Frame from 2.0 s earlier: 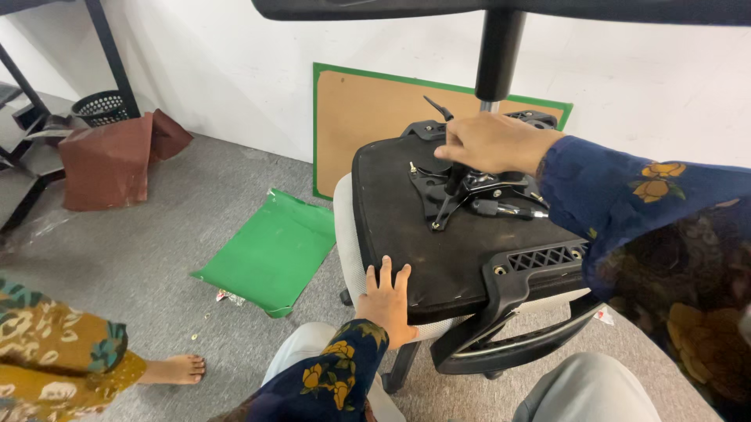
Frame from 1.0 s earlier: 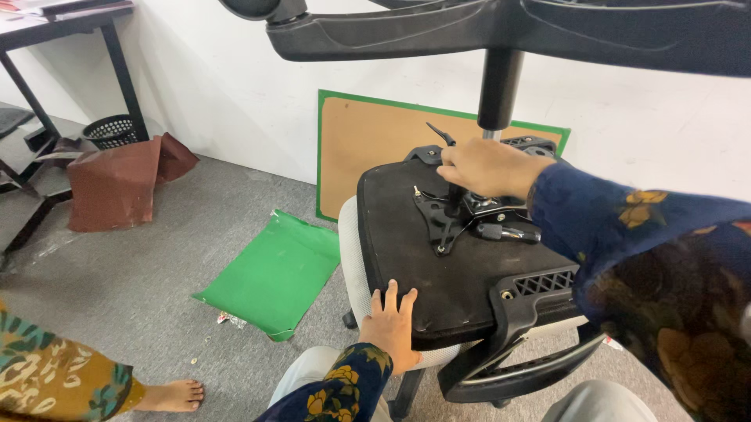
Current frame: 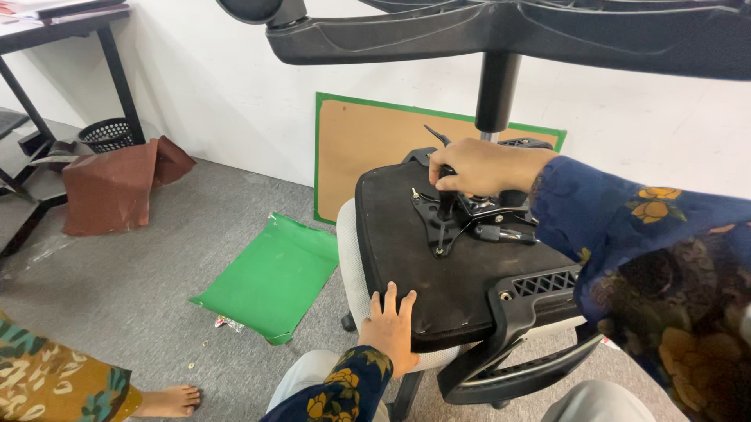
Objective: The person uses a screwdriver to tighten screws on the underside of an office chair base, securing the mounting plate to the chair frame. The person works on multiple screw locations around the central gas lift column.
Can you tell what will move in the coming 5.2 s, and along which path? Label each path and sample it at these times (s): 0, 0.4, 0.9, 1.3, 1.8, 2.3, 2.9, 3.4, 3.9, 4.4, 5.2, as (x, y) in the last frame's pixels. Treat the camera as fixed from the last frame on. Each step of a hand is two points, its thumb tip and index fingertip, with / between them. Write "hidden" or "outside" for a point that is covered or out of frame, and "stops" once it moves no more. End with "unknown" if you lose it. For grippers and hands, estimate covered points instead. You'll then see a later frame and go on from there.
right hand: (447, 187)/(446, 185) (456, 197)/(443, 175) (445, 183)/(451, 167) (447, 179)/(461, 182) (443, 178)/(453, 186) (448, 187)/(446, 179) (452, 192)/(445, 178) (450, 191)/(442, 178) (458, 190)/(441, 171) (450, 193)/(436, 168) (460, 189)/(457, 189)

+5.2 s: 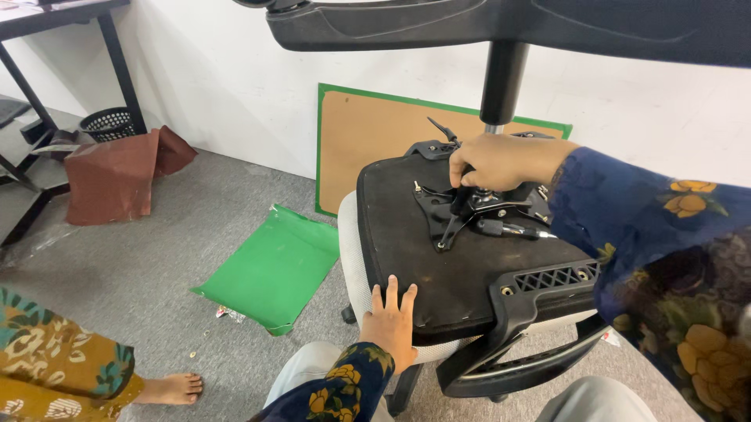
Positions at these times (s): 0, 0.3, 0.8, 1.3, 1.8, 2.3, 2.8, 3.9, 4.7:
black-handled screwdriver: (459, 204) (461, 205) (456, 205) (458, 204) (456, 205) (452, 199) (451, 199) (458, 208) (517, 231)
brass screw: (441, 244) (441, 245) (439, 244) (440, 243) (436, 243) (437, 240) (437, 240) (437, 240) (505, 243)
right hand: (465, 183)/(462, 183) (462, 180)/(462, 166) (448, 188)/(457, 182) (453, 172)/(474, 178) (448, 178)/(458, 189) (451, 183)/(451, 175) (455, 183)/(444, 176) (460, 199)/(479, 195) (527, 257)/(530, 261)

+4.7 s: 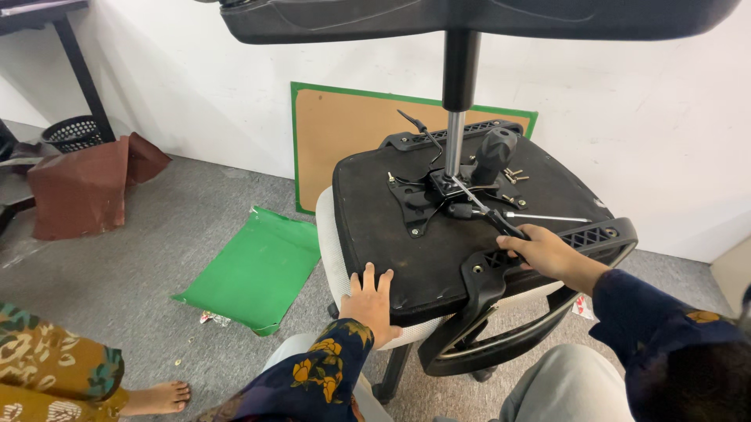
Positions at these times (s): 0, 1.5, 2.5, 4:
black-handled screwdriver: (489, 215) (438, 268) (454, 284) (457, 234)
black office chair: (452, 197) (444, 185) (430, 199) (421, 192)
swivel chair with white mesh seat: (334, 264) (389, 303) (441, 350) (457, 346)
brass screw: (391, 177) (391, 177) (391, 177) (406, 216)
left hand: (400, 335)/(386, 270) (494, 386)/(487, 323) (370, 301)/(358, 319) (404, 233)/(400, 225)
right hand: (500, 239)/(505, 242) (452, 286)/(459, 270) (472, 302)/(478, 294) (461, 257)/(478, 268)

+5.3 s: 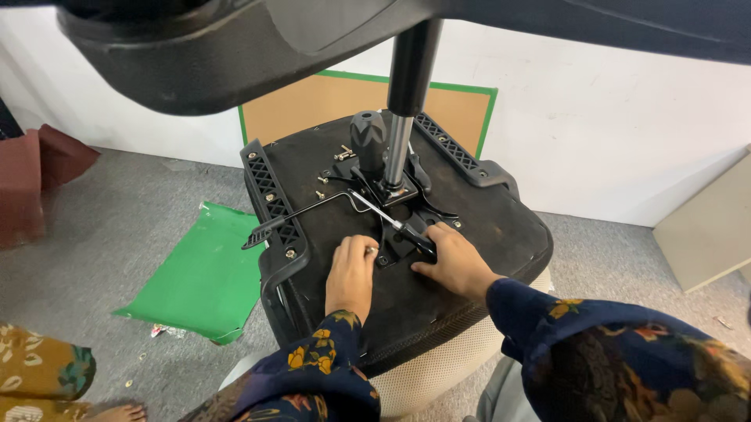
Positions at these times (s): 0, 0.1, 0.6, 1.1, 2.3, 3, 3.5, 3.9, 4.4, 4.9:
black-handled screwdriver: (401, 229) (398, 228) (410, 219) (398, 239) (399, 255) (435, 218) (409, 238) (385, 227) (386, 236) (388, 226)
brass screw: (371, 250) (362, 252) (379, 267) (379, 267) (386, 265) stops
left hand: (374, 250)/(370, 246) (371, 251)/(364, 247) (385, 267)/(379, 261) (389, 269)/(379, 258) (395, 271)/(385, 255) (389, 259)/(382, 256) stops
right hand: (415, 268)/(428, 249) (409, 265)/(423, 241) (410, 244)/(433, 237) (406, 262)/(423, 250) (414, 277)/(429, 265) (465, 231)/(456, 209) (425, 242)/(415, 227) (382, 221)/(377, 197) (392, 235)/(380, 208) (391, 214)/(384, 188)

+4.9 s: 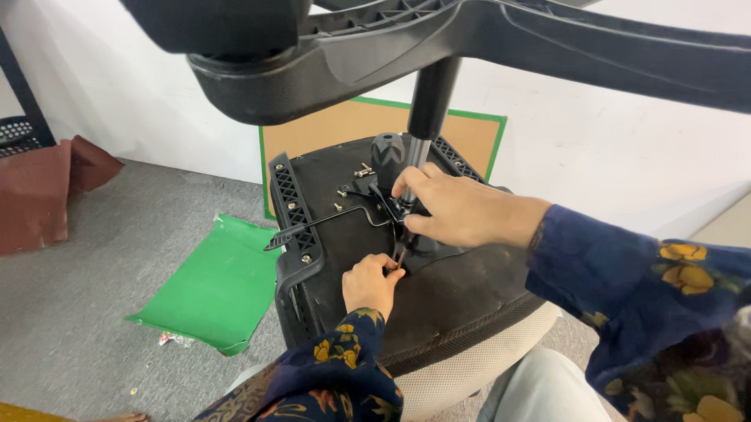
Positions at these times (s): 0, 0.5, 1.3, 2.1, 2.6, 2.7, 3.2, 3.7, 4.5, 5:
left hand: (403, 269)/(394, 268) (403, 268)/(396, 266) (406, 258)/(400, 263) (401, 259)/(400, 264) (407, 248)/(401, 245) (405, 247)/(400, 243) (400, 248)/(395, 242) (404, 270)/(401, 263) (399, 270)/(397, 258) (397, 266)/(396, 257)
right hand: (411, 221)/(404, 198) (398, 199)/(416, 192) (400, 210)/(415, 199) (425, 210)/(408, 198) (394, 198)/(412, 187) (398, 207)/(389, 186) (384, 199)/(402, 188) (381, 219)/(397, 206) (404, 220)/(404, 204) (411, 227)/(410, 204)

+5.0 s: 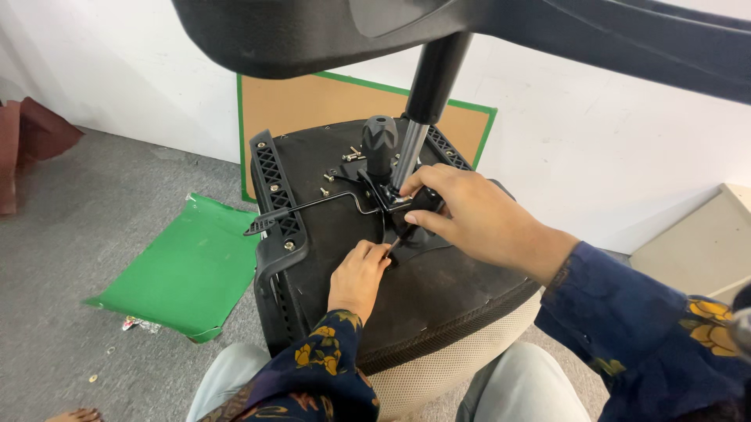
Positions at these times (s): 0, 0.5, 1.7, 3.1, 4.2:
black-handled screwdriver: (411, 225) (401, 226) (384, 226) (399, 223) (401, 225)
right hand: (411, 220)/(410, 195) (401, 214)/(402, 195) (364, 202)/(372, 178) (399, 202)/(389, 186) (388, 199)/(392, 173)

